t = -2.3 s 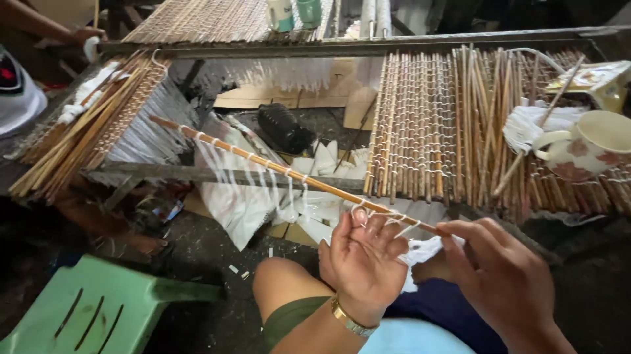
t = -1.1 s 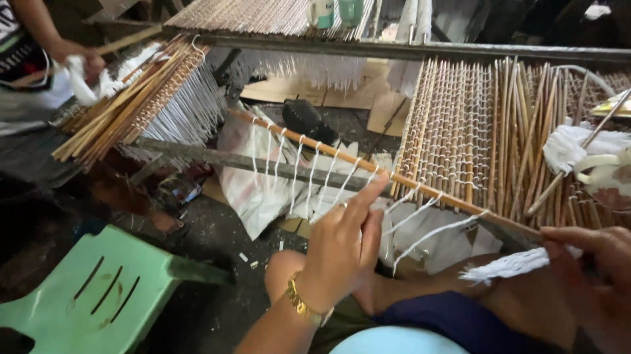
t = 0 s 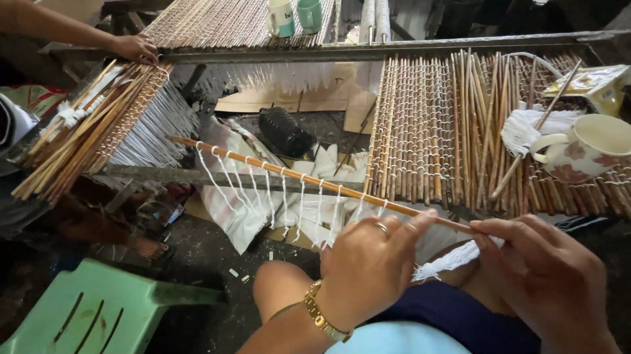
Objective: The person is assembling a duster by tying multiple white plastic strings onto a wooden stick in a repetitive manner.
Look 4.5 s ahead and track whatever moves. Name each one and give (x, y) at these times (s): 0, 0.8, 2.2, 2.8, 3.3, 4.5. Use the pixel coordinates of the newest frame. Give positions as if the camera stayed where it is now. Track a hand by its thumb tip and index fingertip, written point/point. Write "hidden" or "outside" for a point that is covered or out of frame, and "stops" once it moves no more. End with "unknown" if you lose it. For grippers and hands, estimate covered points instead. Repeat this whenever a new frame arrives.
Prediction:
orange-brown wooden stick with tied strings: (330, 186) (298, 170) (280, 177) (286, 201) (224, 204) (255, 190)
small bunch of white strings: (451, 260) (433, 249) (428, 254) (420, 264) (480, 289) (480, 289)
left hand: (408, 238)/(434, 212) (436, 250)/(432, 238) (425, 250)/(429, 247) (389, 232)/(404, 231) (335, 223)/(351, 226) (411, 255)/(412, 247)
right hand: (481, 237)/(479, 228) (471, 236)/(452, 233) (448, 240)/(442, 230) (461, 261)/(454, 253) (568, 310)/(569, 304) (445, 245)/(437, 234)

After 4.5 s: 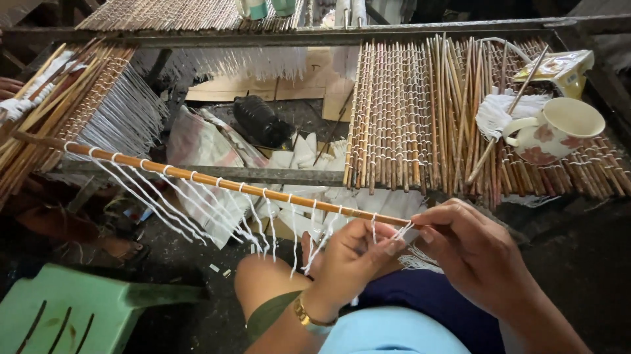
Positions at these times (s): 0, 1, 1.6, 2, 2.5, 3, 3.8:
orange-brown wooden stick with tied strings: (229, 184) (319, 119) (398, 124) (250, 7) (284, 83) (308, 97) (353, 109)
small bunch of white strings: (424, 262) (424, 262) (424, 262) (424, 262) (424, 262) (424, 262) (506, 218)
left hand: (394, 243)/(394, 235) (326, 270)/(335, 267) (217, 112)/(230, 98) (162, 36)/(176, 43) (230, 131)/(233, 135) (266, 146)/(267, 148) (343, 159)/(340, 156)
right hand: (428, 232)/(419, 222) (529, 169)/(514, 159) unknown

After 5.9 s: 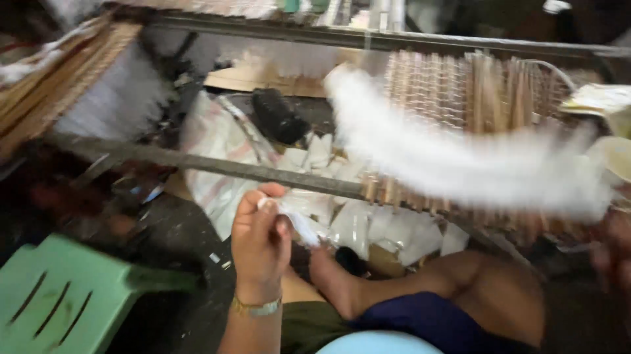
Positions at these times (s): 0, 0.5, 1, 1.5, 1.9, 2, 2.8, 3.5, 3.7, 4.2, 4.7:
small bunch of white strings: (295, 221) (245, 187) (283, 210) (340, 263) hidden hidden hidden hidden hidden hidden hidden
pale wooden stick with strings: hidden (420, 263) (405, 244) (388, 300) (533, 309) (532, 304) (432, 264) (417, 251) stops
large bundle of white strings: hidden hidden hidden (393, 303) (447, 276) (434, 264) (455, 285) (447, 280) (453, 276) (437, 279) (434, 277)
left hand: (276, 201)/(270, 206) (233, 198)/(242, 185) (308, 226)/(301, 200) (389, 303)/(399, 283) (377, 252)/(401, 248) (376, 253)/(397, 252) (426, 279)/(411, 279) (430, 280)/(426, 269) (424, 273)/(427, 266) (408, 257)/(418, 257) (388, 246)/(398, 252)

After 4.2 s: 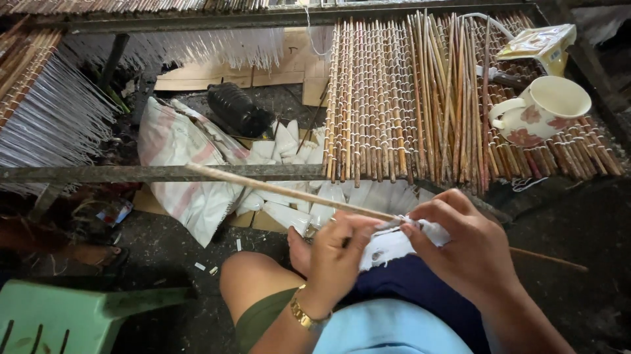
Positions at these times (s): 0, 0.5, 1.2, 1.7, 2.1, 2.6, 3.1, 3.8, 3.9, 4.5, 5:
pale wooden stick with strings: (386, 217) (384, 216) (375, 218) (403, 220) (404, 213) (378, 210) (394, 202) (399, 184) (397, 186) (389, 207) (314, 208)
large bundle of white strings: (399, 242) (396, 242) (407, 237) (401, 239) (400, 234) (394, 237) (408, 228) (438, 229) (428, 224) (404, 234) (392, 244)
left hand: (371, 226)/(381, 225) (352, 219)/(363, 223) (390, 241)/(393, 232) (342, 221)/(350, 223) (335, 222)/(340, 217) (333, 211)/(346, 227) (249, 202)/(258, 186) (321, 225)/(328, 226) (330, 222)/(336, 213) (350, 225)/(362, 220) (375, 232)/(379, 224)
right hand: (408, 226)/(414, 220) (409, 227)/(410, 219) (406, 227)/(408, 217) (424, 229)/(405, 213) (426, 224)/(412, 209) (409, 224)/(400, 208) (426, 216)/(427, 205) (455, 205)/(453, 190) (446, 206)/(446, 193) (411, 226)/(409, 207) (416, 225)/(401, 215)

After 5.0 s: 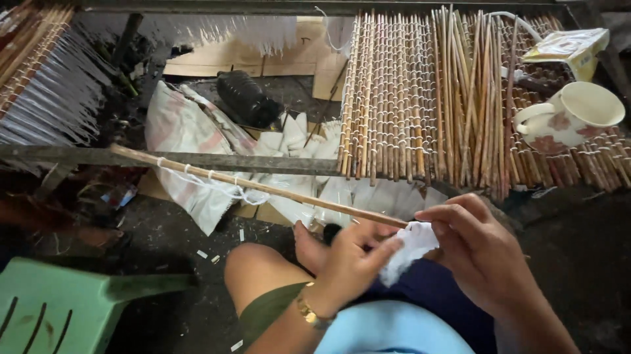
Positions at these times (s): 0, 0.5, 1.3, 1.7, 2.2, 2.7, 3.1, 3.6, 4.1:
pale wooden stick with strings: (330, 206) (319, 198) (320, 198) (318, 200) (333, 207) (333, 202) (320, 195) (362, 171) (351, 197)
large bundle of white strings: (409, 248) (411, 246) (416, 246) (417, 244) (410, 244) (412, 244) (405, 242) (439, 226) (413, 233)
left hand: (392, 235)/(396, 226) (380, 230)/(380, 219) (391, 233)/(400, 234) (399, 236)/(403, 237) (345, 223)/(355, 216) (347, 220)/(342, 219) (316, 207)/(326, 221) (288, 200)/(303, 221) (375, 222)/(390, 210)
right hand: (436, 230)/(421, 219) (424, 228)/(431, 226) (424, 228)/(426, 223) (419, 230)/(420, 222) (454, 239)/(430, 213) (451, 232)/(429, 213) (415, 226)/(414, 214) (457, 203)/(459, 195) (430, 227)/(422, 210)

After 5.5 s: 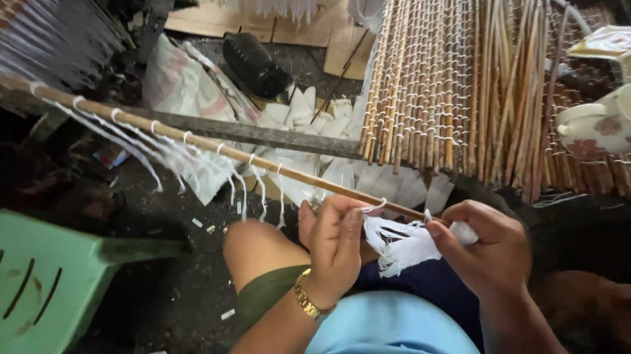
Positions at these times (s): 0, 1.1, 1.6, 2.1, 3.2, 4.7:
pale wooden stick with strings: (242, 157) (239, 152) (247, 160) (235, 157) (342, 178) (259, 140)
large bundle of white strings: (414, 244) (414, 232) (428, 240) (418, 255) (455, 231) (433, 241)
left hand: (363, 213)/(369, 214) (372, 215)/(378, 212) (383, 221)/(386, 225) (362, 212)/(369, 237) (305, 218)/(305, 209) (406, 224)/(414, 223)
right hand: (431, 221)/(441, 228) (431, 216)/(439, 225) (443, 221)/(448, 223) (442, 231)/(426, 215) (491, 218)/(478, 209) (446, 224)/(454, 225)

